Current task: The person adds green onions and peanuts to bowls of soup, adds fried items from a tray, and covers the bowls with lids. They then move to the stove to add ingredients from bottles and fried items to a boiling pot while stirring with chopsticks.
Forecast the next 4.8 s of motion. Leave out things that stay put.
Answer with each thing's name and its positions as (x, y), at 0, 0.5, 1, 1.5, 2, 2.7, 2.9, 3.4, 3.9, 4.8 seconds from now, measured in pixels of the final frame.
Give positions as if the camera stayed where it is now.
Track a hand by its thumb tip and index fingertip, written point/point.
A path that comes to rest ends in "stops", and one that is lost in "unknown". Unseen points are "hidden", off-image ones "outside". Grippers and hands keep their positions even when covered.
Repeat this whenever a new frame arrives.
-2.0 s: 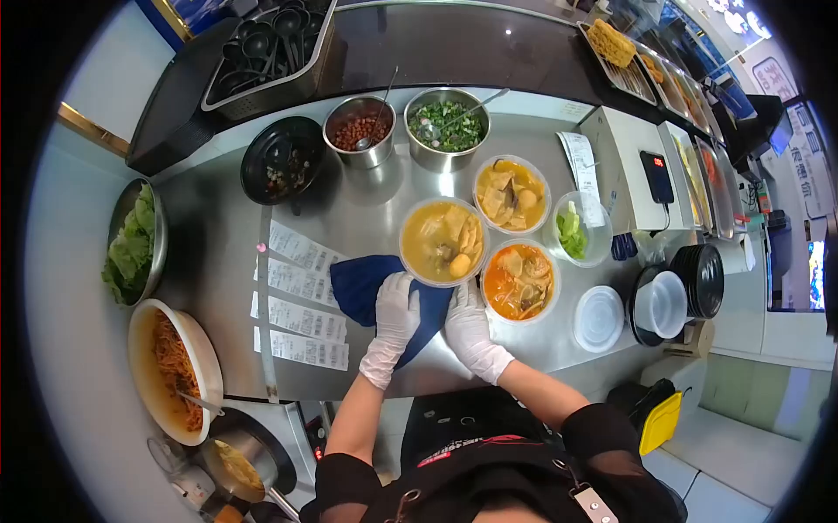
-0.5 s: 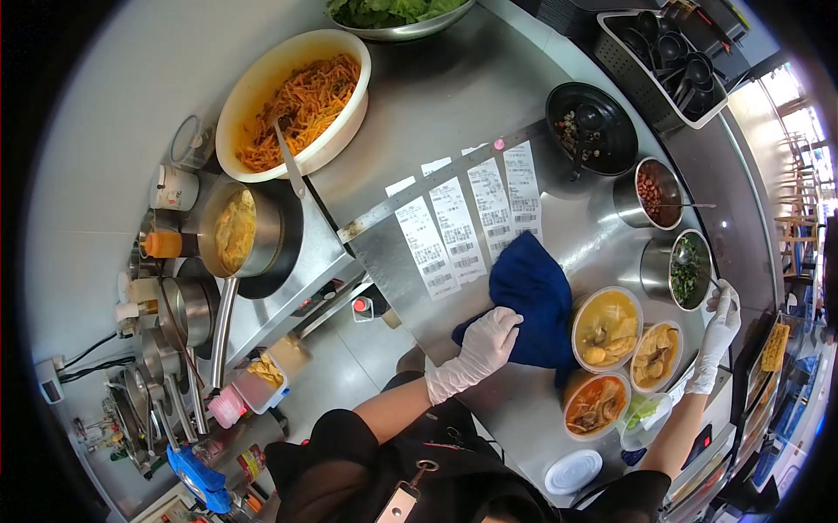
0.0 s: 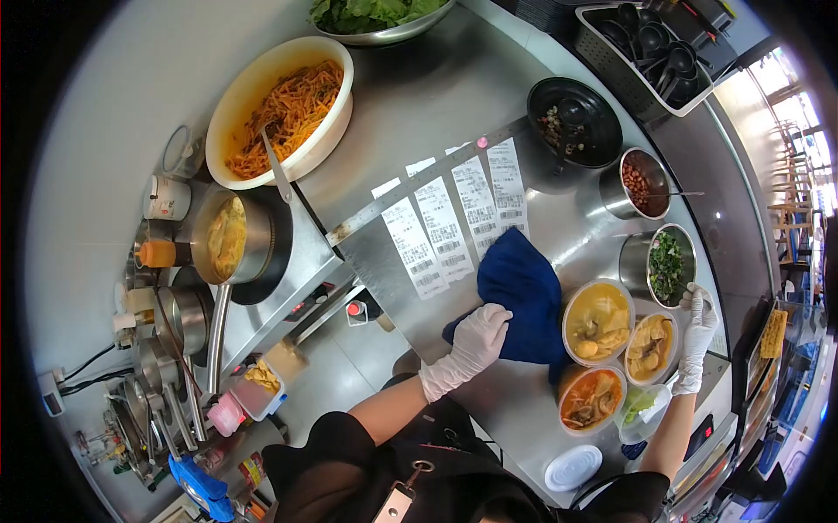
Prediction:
blue cloth: (521, 295) (529, 333) stops
long metal green onion spoon: (690, 272) (681, 280) (672, 289) (659, 292) (687, 317) (665, 300) (659, 295) (682, 339) (664, 286) (679, 330)
left hand: (506, 324)/(509, 315) (606, 273)/(609, 263) (651, 250)/(646, 246) (643, 261)/(645, 243) (644, 262)/(646, 245) (643, 263)/(648, 240) stops
right hand: (695, 295)/(690, 287) (686, 300)/(682, 291) (693, 311)/(693, 302) (694, 313)/(686, 308) (718, 345)/(711, 337) (674, 318)/(671, 311) (695, 317)/(686, 312) (717, 378)/(711, 370) (681, 323)/(686, 312) (716, 366)/(709, 358)

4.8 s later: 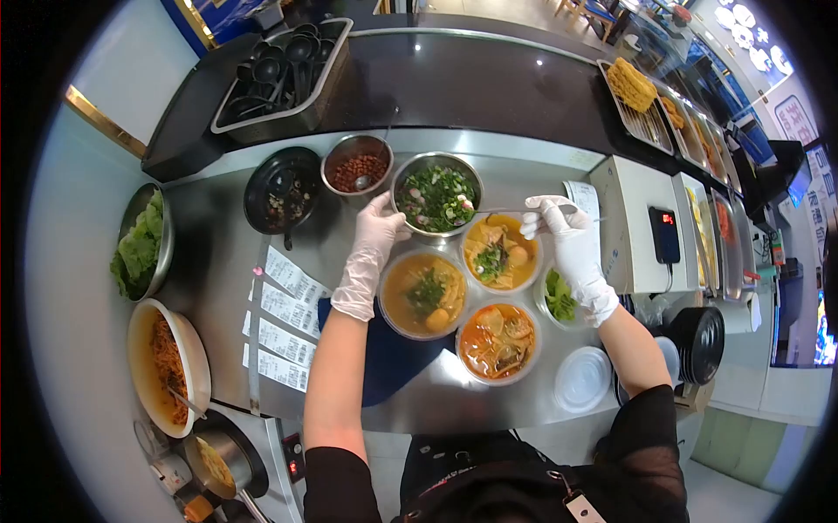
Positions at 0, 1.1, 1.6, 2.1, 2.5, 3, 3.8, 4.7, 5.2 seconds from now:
steel tin of peanuts: (356, 167) (356, 167) (359, 163) (364, 174) (360, 190) (357, 212) stops
long metal green onion spoon: (504, 211) (451, 190) stops
long metal peanut spoon: (380, 150) (386, 143) (379, 145) (353, 176) (382, 200) (385, 201) (438, 272) (389, 214) (524, 243)
left hand: (405, 213)/(396, 191) (356, 237)/(345, 228) (357, 189)/(338, 191) (356, 201)/(331, 192) (356, 222)/(330, 208) (351, 248)/(323, 228) (346, 247)/(322, 225) stops
right hand: (545, 202)/(530, 206) (400, 119)/(418, 116) (380, 122)/(397, 127) (360, 174)/(356, 171) (385, 183)/(379, 190) (406, 177)/(398, 184) (469, 307)/(451, 296) (405, 201)/(395, 204) (568, 264)/(559, 253)

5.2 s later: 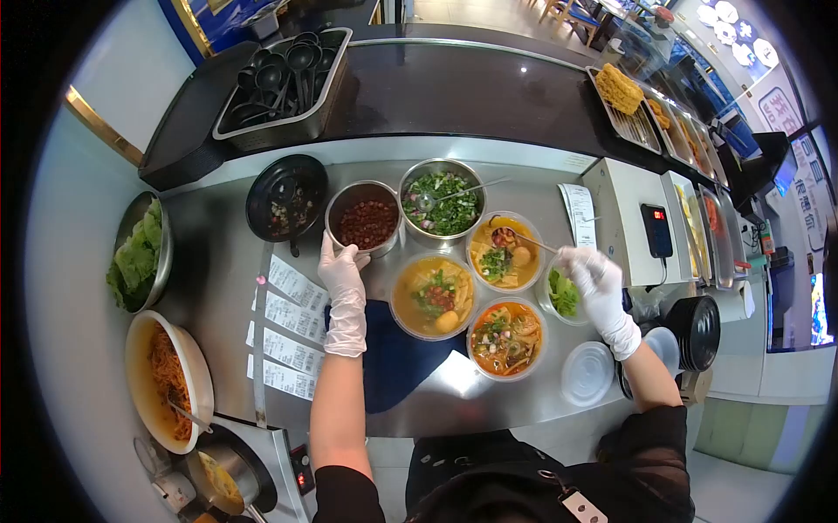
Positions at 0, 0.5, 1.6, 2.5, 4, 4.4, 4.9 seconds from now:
long metal peanut spoon: (530, 241) (379, 222) (535, 305) (392, 227) stops
metal tongs: hidden hidden hidden hidden (684, 140) (687, 138) (650, 253)
golden fried pieces: hidden hidden hidden (660, 113) (660, 113) (670, 117) (622, 232)
left hand: (354, 249)/(333, 227) (353, 248)/(333, 225) (348, 254)/(334, 246) (333, 378)/(319, 359) (599, 394)/(580, 389) (592, 406)/(576, 401) (503, 486)/(491, 484)
right hand: (574, 258)/(564, 248) (391, 228)/(383, 221) (585, 325)/(573, 317) (625, 257)/(620, 247) (686, 145)/(681, 146) (684, 147)/(682, 151) (745, 205)/(741, 212)

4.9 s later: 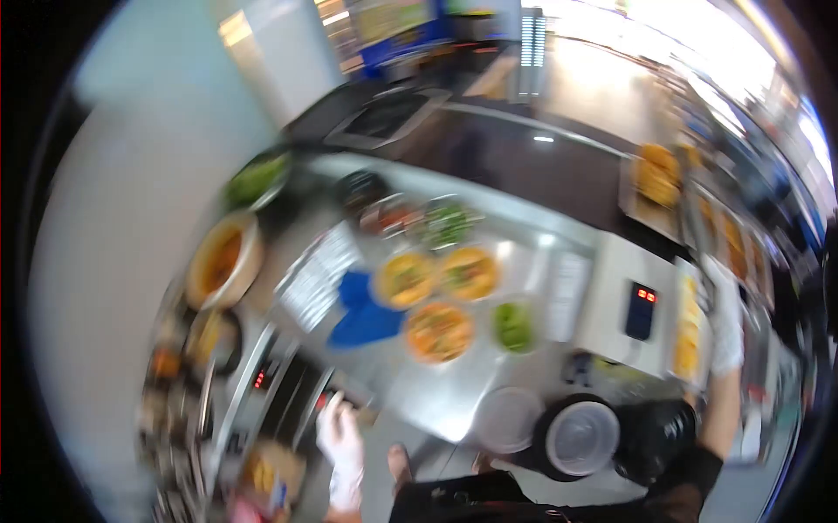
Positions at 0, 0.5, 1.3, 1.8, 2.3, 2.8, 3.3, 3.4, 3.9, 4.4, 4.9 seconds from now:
metal tongs: (544, 274) (219, 344) (187, 347) (195, 346) (232, 333) (551, 394) (725, 376) (725, 381) (707, 384) stops
golden fried pieces: (522, 251) (183, 337) (164, 362) (176, 358) hidden hidden hidden hidden hidden hidden hidden
left hand: (348, 413)/(340, 398) (196, 426)/(184, 422) (198, 411)/(195, 409) (205, 411)/(204, 409) (198, 412)/(198, 413) unknown
right hand: (706, 256)/(701, 266) (230, 370)/(240, 379) (194, 352)/(194, 345) (203, 354)/(206, 347) (242, 365)/(250, 377) unknown

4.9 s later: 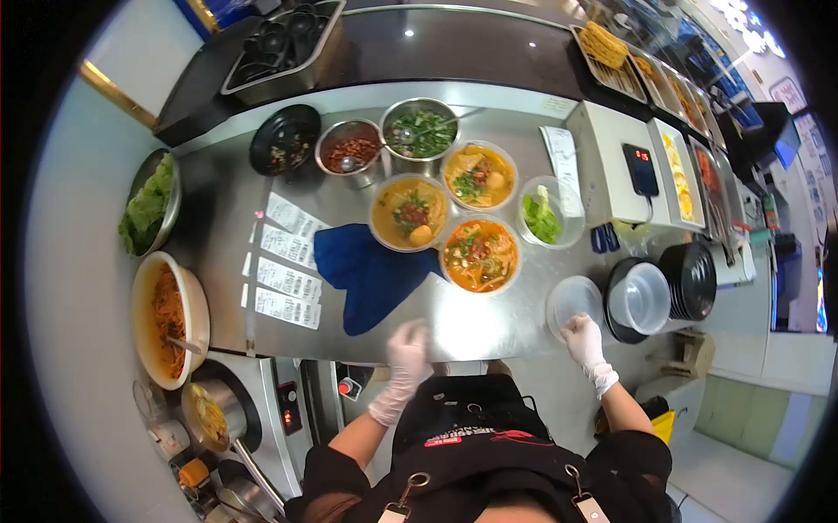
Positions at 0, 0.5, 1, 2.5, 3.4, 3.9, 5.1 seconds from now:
plastic bowl of red soup: (479, 254) (479, 254) (479, 254) (477, 279) (470, 282) stops
clear plastic lid: (575, 306) (574, 298) (543, 325) (476, 275) stops
left hand: (425, 329)/(427, 324) (530, 325)/(534, 316) (496, 321)/(498, 317) (436, 288)/(434, 283) (442, 282)/(442, 277) (445, 249)/(447, 253) (466, 311)/(464, 311)
right hand: (564, 332)/(567, 331) (576, 336)/(579, 335) (595, 324)/(588, 323) (516, 268)/(515, 264) (494, 319)/(460, 247) (492, 320)/(450, 249) (494, 310)/(457, 249)

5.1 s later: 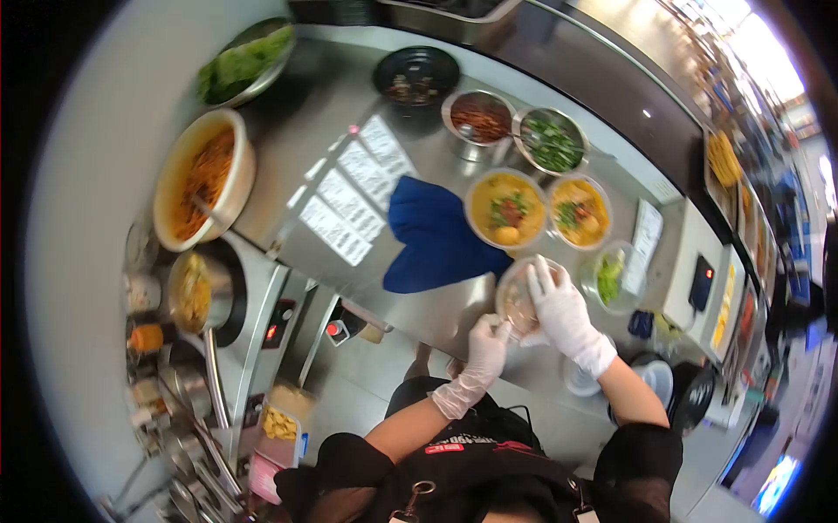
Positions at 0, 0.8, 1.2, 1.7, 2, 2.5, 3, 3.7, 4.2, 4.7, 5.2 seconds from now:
plastic bowl of red soup: (528, 301) (567, 310) (571, 313) (566, 314) (563, 312) (570, 316) (570, 315) (555, 306) (563, 317) (555, 327) (555, 327)
clear plastic lid: (529, 297) (568, 307) (573, 310) (568, 311) (565, 310) (572, 314) (572, 312) (556, 303) (565, 314) (556, 325) (556, 325)
left hand: (510, 325)/(507, 324) (520, 332)/(544, 273) (519, 334)/(546, 272) unknown
right hand: (536, 338)/(537, 266) (577, 296)/(572, 297) (568, 315)/(566, 314) (552, 333)/(554, 332) (542, 337)/(545, 336) (552, 336)/(550, 336) (574, 279)/(569, 285) (534, 341)/(569, 287) (551, 349)/(576, 299) (566, 390)/(585, 373) (569, 392)/(576, 389)

